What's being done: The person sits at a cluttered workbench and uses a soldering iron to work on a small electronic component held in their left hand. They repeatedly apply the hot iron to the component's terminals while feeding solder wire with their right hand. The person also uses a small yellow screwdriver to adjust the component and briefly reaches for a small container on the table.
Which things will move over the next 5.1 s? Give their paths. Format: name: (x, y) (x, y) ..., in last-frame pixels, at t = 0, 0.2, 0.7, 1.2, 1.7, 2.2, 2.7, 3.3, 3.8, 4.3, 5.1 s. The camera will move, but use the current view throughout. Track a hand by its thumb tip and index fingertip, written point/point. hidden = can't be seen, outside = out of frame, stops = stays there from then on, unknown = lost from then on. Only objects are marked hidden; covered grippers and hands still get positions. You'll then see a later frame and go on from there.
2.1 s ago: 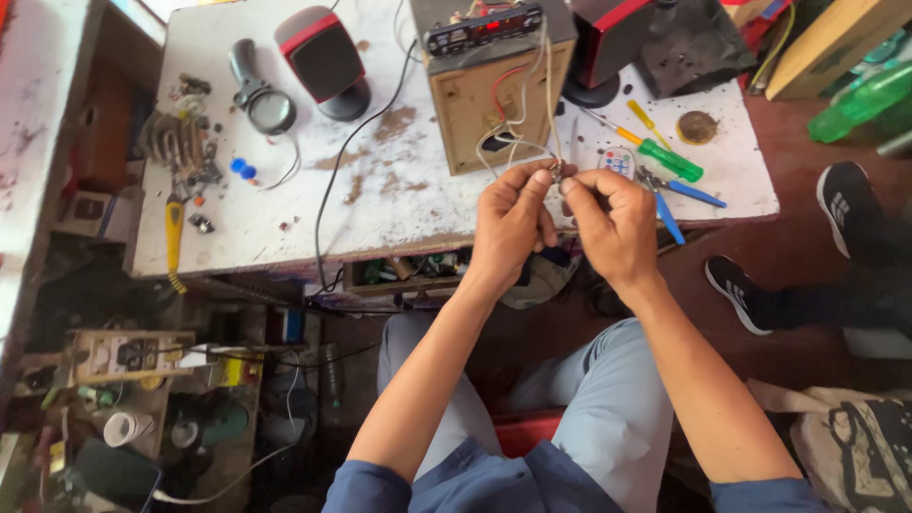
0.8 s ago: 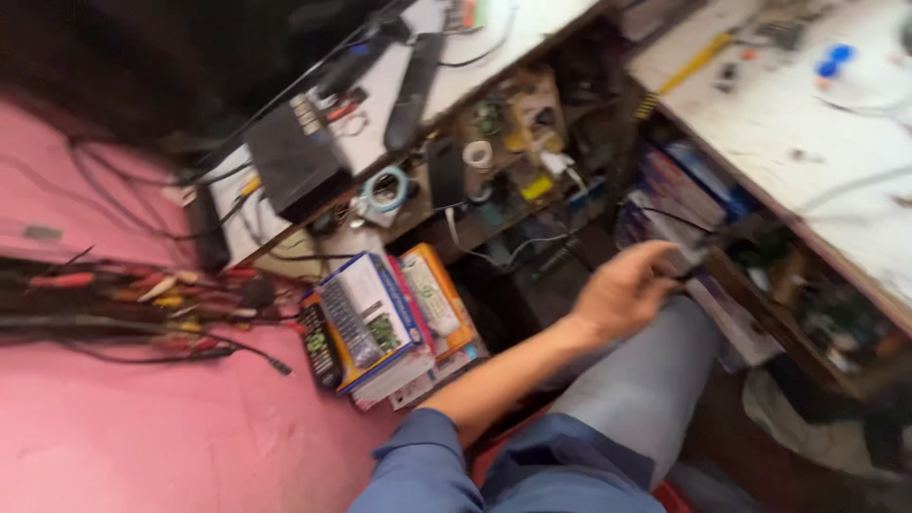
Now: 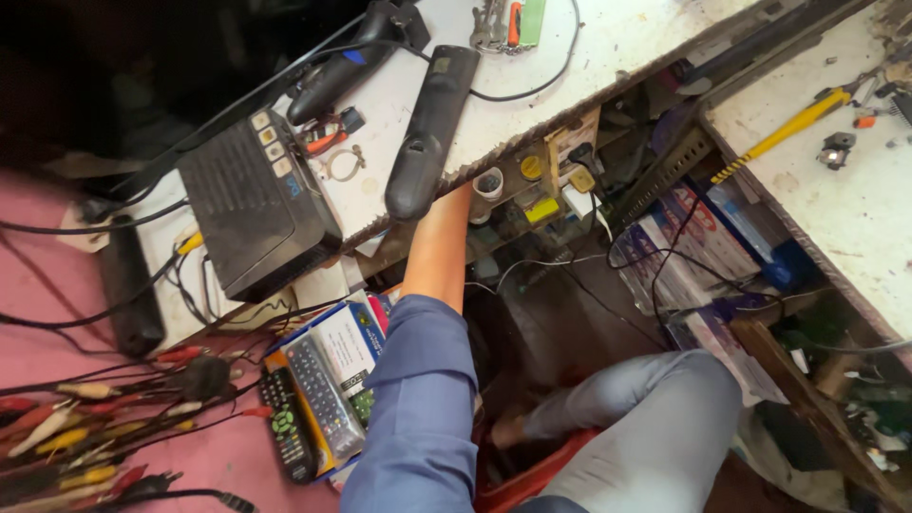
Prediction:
small metal potentiometer: hidden hidden hidden hidden (630, 285) outside outside outside outside outside outside
left hand: (470, 114)/(468, 110) (458, 114)/(457, 109) (430, 114)/(425, 107) (412, 117)/(405, 110) (615, 282)/(627, 264) outside outside outside outside outside outside
right hand: (741, 384)/(736, 388) (744, 391)/(740, 395) (757, 423)/(753, 429) (746, 421)/(741, 425) outside outside outside outside outside outside outside

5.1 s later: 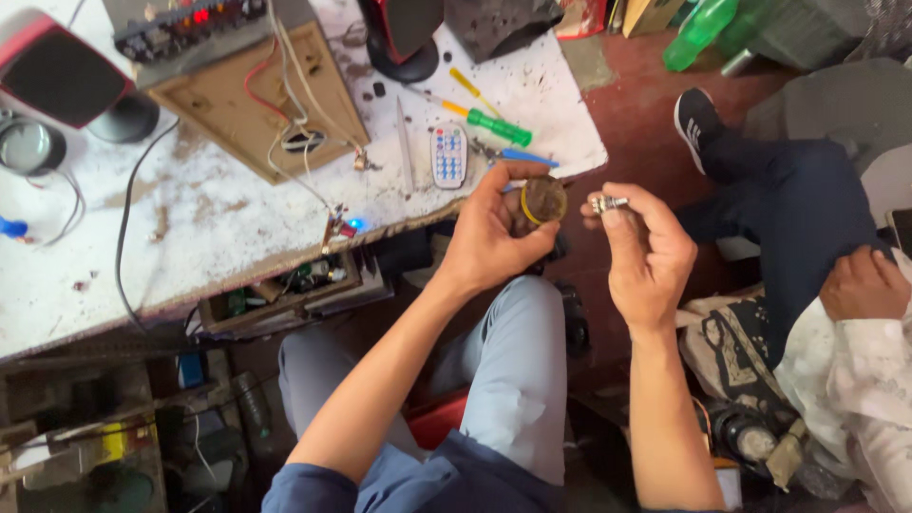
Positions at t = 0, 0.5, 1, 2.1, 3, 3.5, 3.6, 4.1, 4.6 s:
round yellow flux tin: (543, 201) (543, 247) (544, 259) (537, 258) (540, 259) (537, 260) (518, 257) (267, 285) (224, 226)
small metal potentiometer: (606, 204) (585, 235) (581, 247) (576, 250) (572, 251) (570, 255) (581, 247) (457, 204) (408, 182)
left hand: (554, 227)/(543, 172) (557, 276)/(547, 214) (556, 288)/(547, 227) (545, 285)/(531, 227) (542, 286)/(531, 228) (541, 286)/(528, 229) (525, 281)/(506, 228) (285, 294)/(242, 274) (183, 273)/(126, 251)
right hand: (611, 211)/(610, 192) (578, 242)/(579, 223) (575, 255)/(569, 240) (569, 259)/(567, 244) (557, 263)/(558, 243) (555, 265)/(559, 248) (566, 261)/(569, 245) (438, 219)/(438, 205) (415, 200)/(418, 188)

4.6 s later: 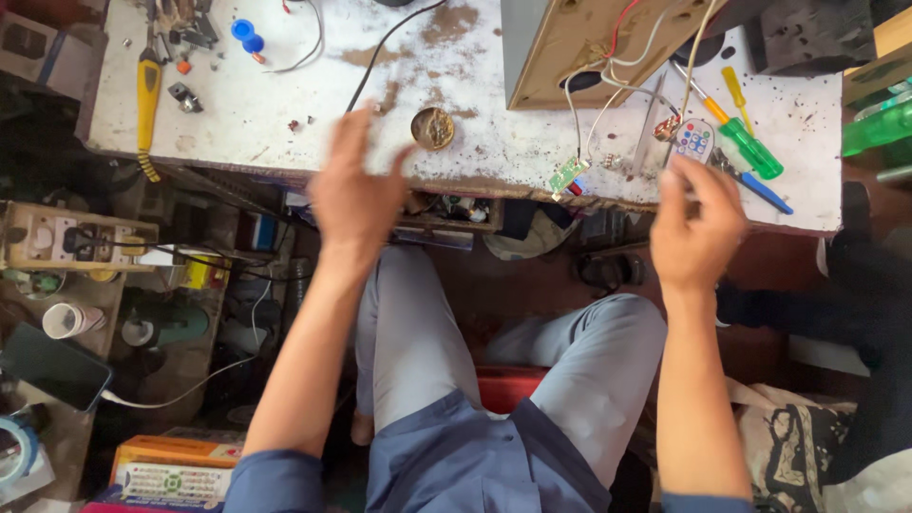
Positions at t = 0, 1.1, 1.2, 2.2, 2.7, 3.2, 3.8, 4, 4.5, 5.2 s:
yellow soldering iron: (148, 88) (582, 316) (669, 329) (872, 316) (815, 277) stops
small potentiometer with wires: (665, 128) (665, 128) (665, 128) (683, 118) (680, 125) (678, 126) (671, 125) (670, 122) (672, 118) (678, 125)
beige audio cable: (695, 50) (695, 50) (695, 50) (689, 23) (693, 27) (697, 30) (695, 31) (696, 27) stops
left hand: (410, 154)/(372, 111) (615, 412)/(592, 403) (665, 395)/(639, 382) (686, 120)/(687, 112) (677, 127)/(680, 119) (673, 128)/(678, 119) (672, 129)/(673, 113) (669, 125)/(674, 101) (657, 124)/(672, 76) (668, 123)/(680, 93)
right hand: (668, 174)/(676, 163) (536, 330)/(566, 316) (620, 343)/(655, 332) (856, 318)/(838, 301) (805, 270)/(801, 256) (800, 267)/(794, 254) (806, 271)/(797, 266) stops

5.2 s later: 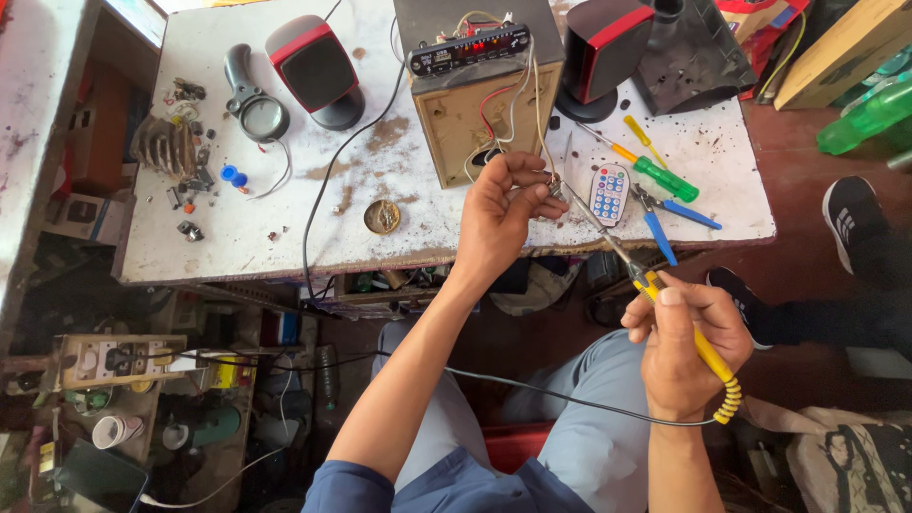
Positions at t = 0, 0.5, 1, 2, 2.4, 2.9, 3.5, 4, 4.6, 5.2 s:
yellow soldering iron: (663, 296) (668, 294) (674, 294) (662, 287) (658, 283) (660, 277) (660, 277) (661, 285) (655, 290) (663, 293)
left hand: (540, 186)/(543, 162) (538, 188)/(549, 168) (541, 192)/(548, 160) (537, 201)/(550, 164) (534, 197)/(544, 165) (535, 198)/(541, 169) (536, 197)/(540, 169) (534, 199)/(528, 154) (534, 199)/(521, 142) (543, 197)/(541, 176)
right hand: (669, 292)/(662, 285) (674, 289)/(670, 283) (681, 289)/(676, 282) (671, 283)/(663, 277) (680, 274)/(661, 273) (679, 264)/(661, 263) (679, 264)/(663, 265) (678, 275)/(663, 270) (668, 286)/(658, 279) (679, 289)/(667, 279)

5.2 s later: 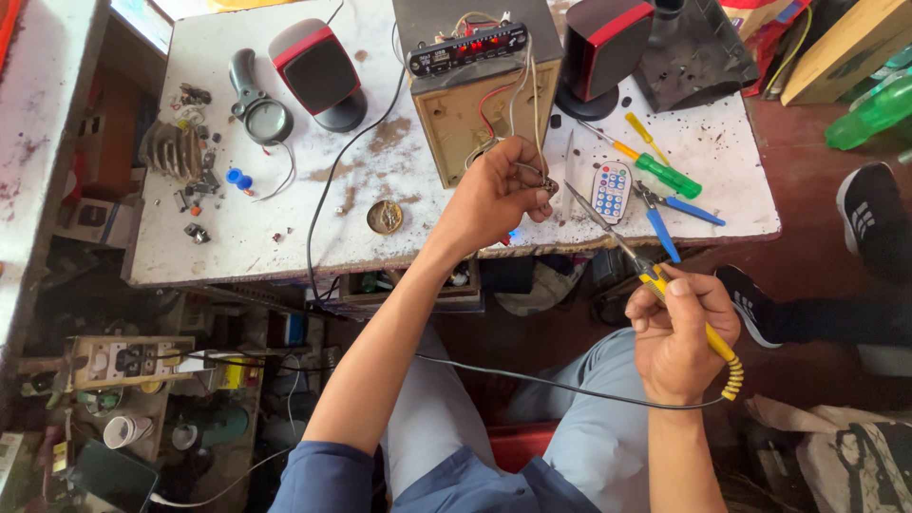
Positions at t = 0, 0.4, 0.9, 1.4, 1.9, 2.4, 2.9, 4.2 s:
left hand: (544, 196)/(541, 174) (550, 195)/(548, 174) (549, 197)/(548, 172) (550, 195)/(545, 173) (548, 195)/(542, 169) (548, 199)/(527, 150) (548, 199)/(527, 150) (553, 203)/(534, 183)
right hand: (680, 286)/(668, 277) (673, 286)/(665, 278) (657, 287)/(658, 274) (650, 295)/(658, 279) (674, 298)/(672, 286) (659, 294)/(658, 283) (659, 294)/(656, 281) (675, 280)/(659, 290)

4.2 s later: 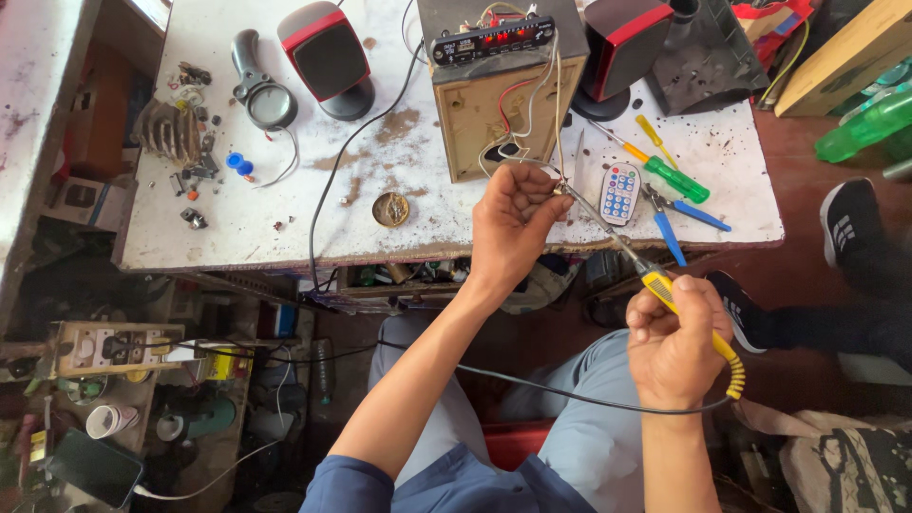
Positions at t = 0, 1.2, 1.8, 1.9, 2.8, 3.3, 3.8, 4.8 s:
yellow soldering iron: (664, 292) (663, 294) (648, 295) (645, 296) (666, 306) (679, 319) (627, 254) (636, 236)
small potentiometer with wires: (561, 187) (560, 184) (560, 180) (561, 180) (559, 198) (556, 216) (562, 220) (571, 211)
beige audio cable: (557, 105) (559, 106) (563, 102) (562, 101) (579, 107) stops
left hand: (565, 201)/(547, 181) (561, 199)/(548, 190) (563, 196)/(553, 191) (563, 195)/(554, 190) (559, 211)/(548, 208) (558, 235)/(542, 181) (563, 235)/(555, 189) (560, 205)/(562, 201)
right hand: (686, 283)/(669, 292) (686, 284)/(670, 292) (652, 297)/(655, 284) (645, 299)/(653, 281) (671, 302)/(670, 294) (699, 315)/(684, 310) (593, 247)/(615, 226) (617, 226)/(627, 212)

